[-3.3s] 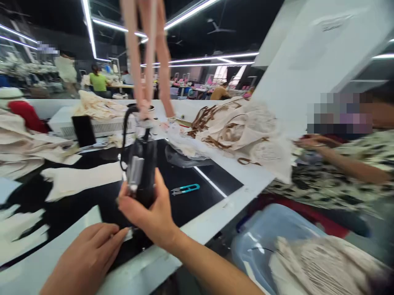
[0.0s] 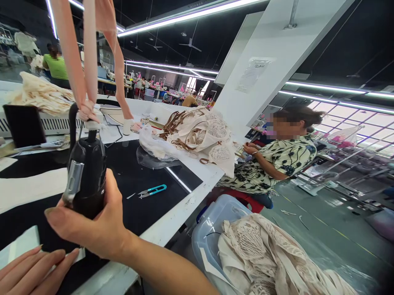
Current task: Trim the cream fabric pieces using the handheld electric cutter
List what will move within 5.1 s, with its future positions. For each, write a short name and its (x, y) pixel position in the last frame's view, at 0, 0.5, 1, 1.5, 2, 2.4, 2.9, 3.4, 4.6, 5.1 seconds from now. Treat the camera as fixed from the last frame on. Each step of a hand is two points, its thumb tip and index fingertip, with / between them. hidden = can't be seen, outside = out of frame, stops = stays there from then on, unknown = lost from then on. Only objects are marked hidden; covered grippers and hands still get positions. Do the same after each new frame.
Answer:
black handheld electric cutter: (97, 174) (106, 171) (107, 169) (106, 168) (108, 169) (114, 171) (109, 171) (108, 171) (114, 175) (113, 176)

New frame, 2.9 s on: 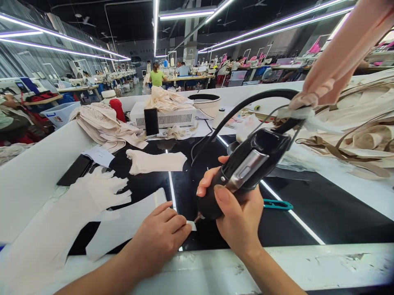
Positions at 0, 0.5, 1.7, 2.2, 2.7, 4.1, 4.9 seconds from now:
black handheld electric cutter: (244, 170) (240, 170) (249, 177) (247, 177) (241, 162) (238, 171) (240, 171)
left hand: (186, 225)/(190, 228) (185, 225)/(190, 228) (182, 224)/(186, 229) (173, 222)/(177, 225) (174, 220)/(181, 226) stops
right hand: (207, 177)/(217, 166) (204, 176)/(218, 169) (207, 185)/(222, 168) (211, 187)/(223, 168) (207, 174)/(216, 157) (204, 184)/(214, 162) (203, 181)/(212, 165)

